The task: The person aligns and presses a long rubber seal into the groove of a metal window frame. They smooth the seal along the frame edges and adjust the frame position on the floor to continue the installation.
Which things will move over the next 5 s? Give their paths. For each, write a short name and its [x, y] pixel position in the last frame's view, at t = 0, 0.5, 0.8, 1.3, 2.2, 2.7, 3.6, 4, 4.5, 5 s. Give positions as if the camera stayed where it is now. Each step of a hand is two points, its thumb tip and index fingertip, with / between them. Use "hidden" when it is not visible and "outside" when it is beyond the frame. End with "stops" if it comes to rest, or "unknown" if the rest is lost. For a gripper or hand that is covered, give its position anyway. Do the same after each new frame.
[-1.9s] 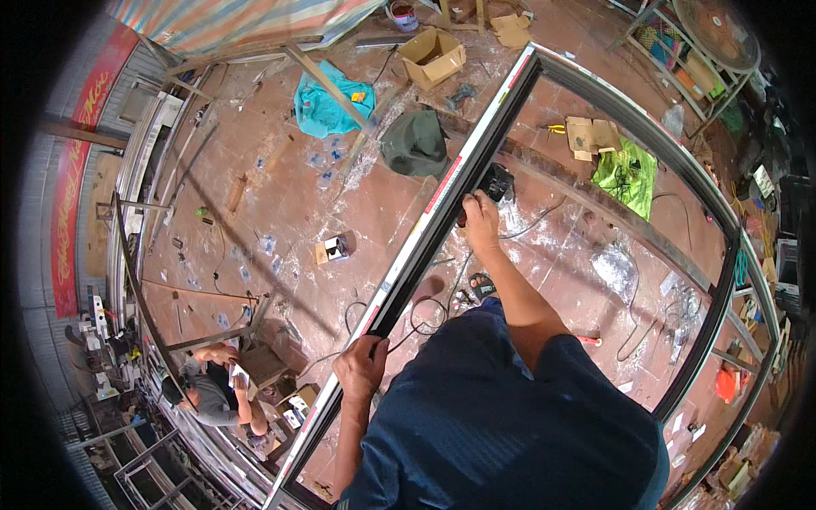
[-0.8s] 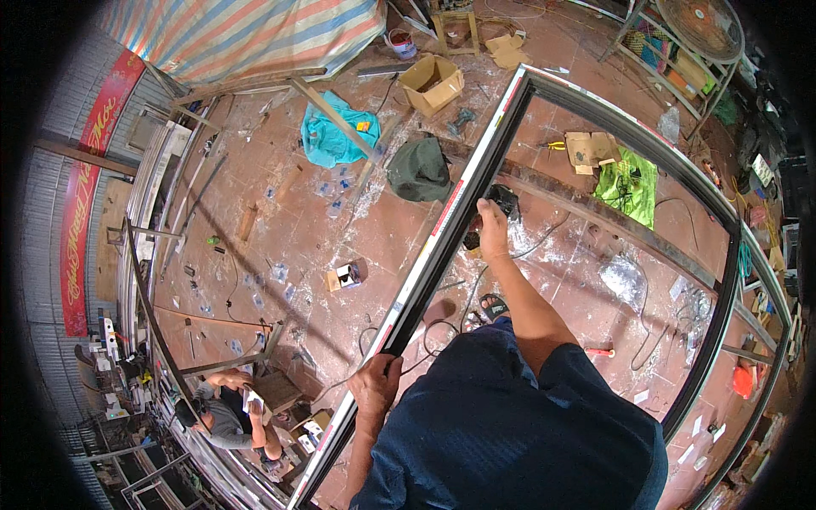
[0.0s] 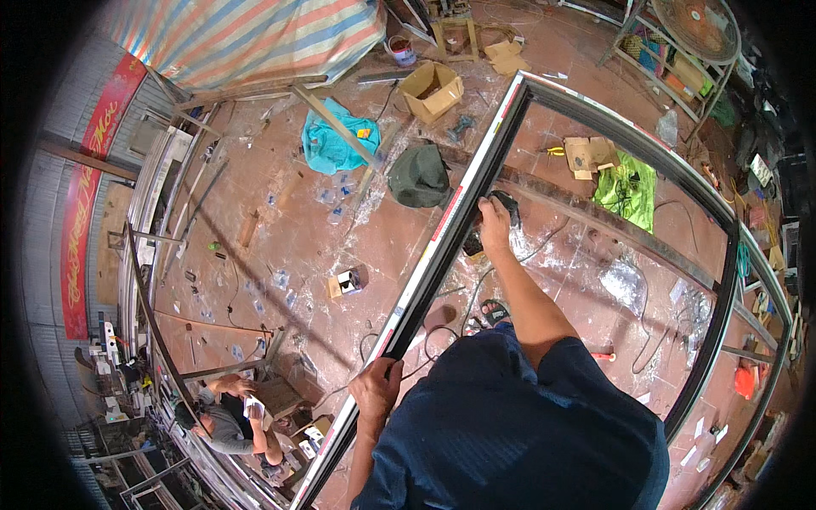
long black rubber seal: [433, 286] [434, 283] [433, 284] [432, 282] [424, 303] [425, 301] [427, 298] [428, 294] [430, 290] [432, 282]
right hand: [485, 196]/[477, 205] [489, 187]/[483, 197] [488, 185]/[484, 191] [490, 179]/[484, 192] [452, 250]/[447, 261] [455, 246]/[452, 257] [461, 234]/[459, 244] [465, 226]/[464, 239] [471, 214]/[468, 225] [482, 194]/[472, 198]

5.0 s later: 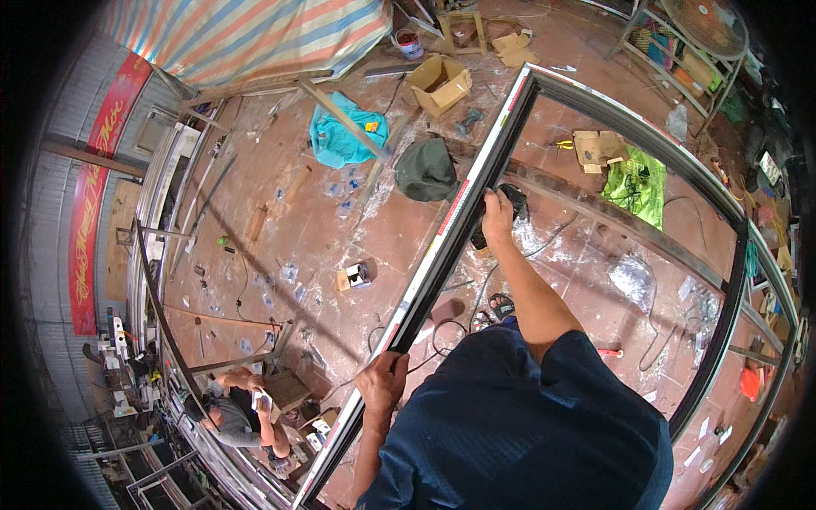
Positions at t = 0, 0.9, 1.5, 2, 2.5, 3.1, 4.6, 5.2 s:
long black rubber seal: [439, 278] [441, 278] [441, 277] [430, 297] [429, 304] [429, 302] [429, 309] [437, 300]
right hand: [489, 189]/[479, 194] [499, 172]/[489, 185] [503, 166]/[493, 182] [459, 249]/[453, 261] [452, 260]/[451, 271] [453, 257]/[451, 265] [452, 266]/[455, 271] [465, 250]/[466, 255]

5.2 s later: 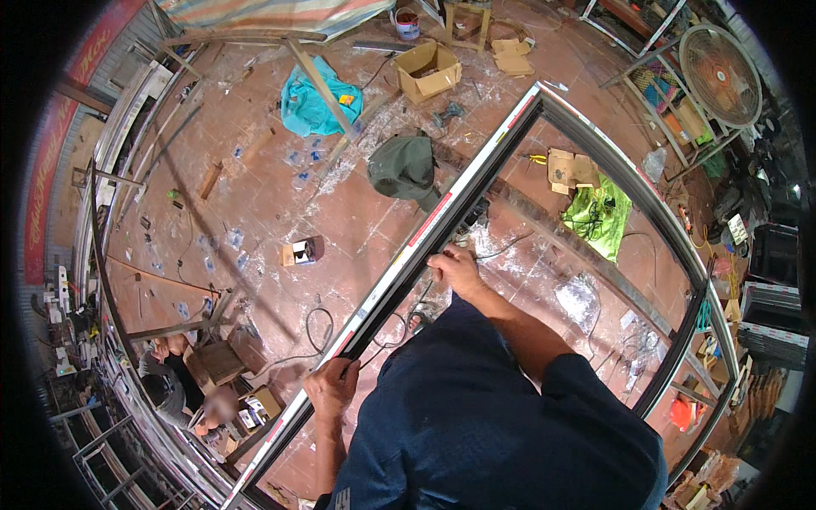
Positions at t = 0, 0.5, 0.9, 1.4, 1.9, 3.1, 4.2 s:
long black rubber seal: [393, 306] [394, 305] [399, 303] [401, 301] [404, 296] [411, 283] [413, 275]
right hand: [429, 258]/[428, 263] [434, 258]/[433, 264] [439, 250]/[436, 257] [444, 238]/[442, 247] [455, 230]/[452, 240] [473, 201]/[461, 209] [486, 182]/[467, 186]

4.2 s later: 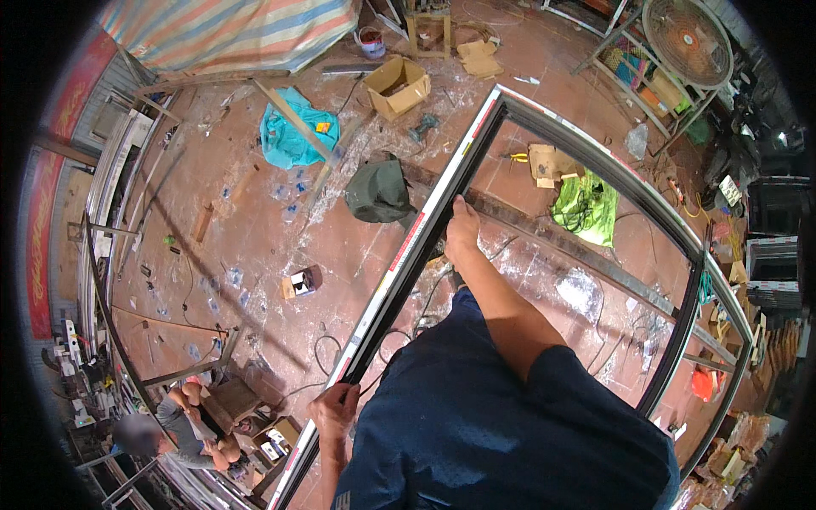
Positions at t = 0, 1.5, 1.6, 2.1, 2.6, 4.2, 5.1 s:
long black rubber seal: [403, 295] [404, 297] [405, 299] [412, 289] [413, 289] [413, 281] [412, 277]
right hand: [463, 193]/[445, 200] [484, 185]/[482, 195] [480, 184]/[487, 185] [463, 199]/[466, 196] [462, 204]/[463, 199] [468, 174]/[471, 180] [479, 157]/[480, 165]

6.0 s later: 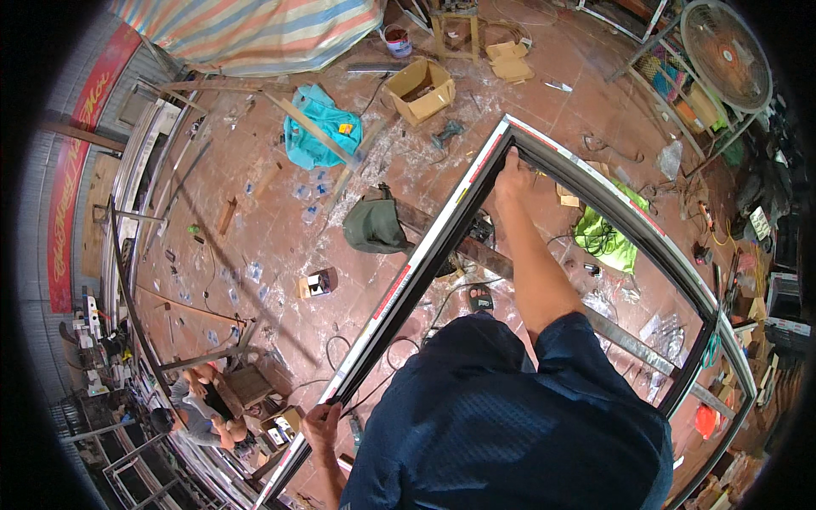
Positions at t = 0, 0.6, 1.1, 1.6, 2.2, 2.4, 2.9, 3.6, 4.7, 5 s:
long black rubber seal: [408, 305] [405, 308] [401, 312] [401, 316] [401, 321] [400, 321] [398, 324] [399, 320] [378, 353] [382, 342]
right hand: [514, 148]/[503, 154] [492, 173]/[485, 181] [471, 210]/[469, 211] [466, 222]/[466, 218] [467, 223]/[467, 219] [465, 223]/[466, 218] [463, 230]/[468, 224] [466, 222]/[473, 216] [394, 326]/[395, 329] [421, 284]/[419, 288]

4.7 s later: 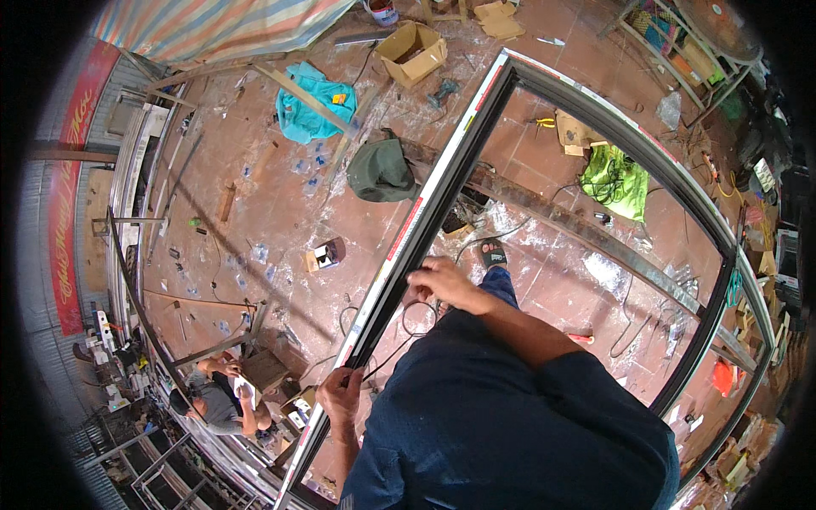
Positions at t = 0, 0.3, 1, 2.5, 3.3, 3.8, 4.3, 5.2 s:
long black rubber seal: [394, 307] [397, 294] [409, 277] [411, 272] [416, 265] [417, 262] [418, 261] [426, 250]
right hand: [409, 275]/[410, 279] [433, 227]/[432, 232] [461, 178]/[443, 196] [480, 169]/[496, 165] [471, 168]/[475, 165] [477, 158]/[481, 162] [485, 139]/[482, 145] [517, 84]/[507, 95]

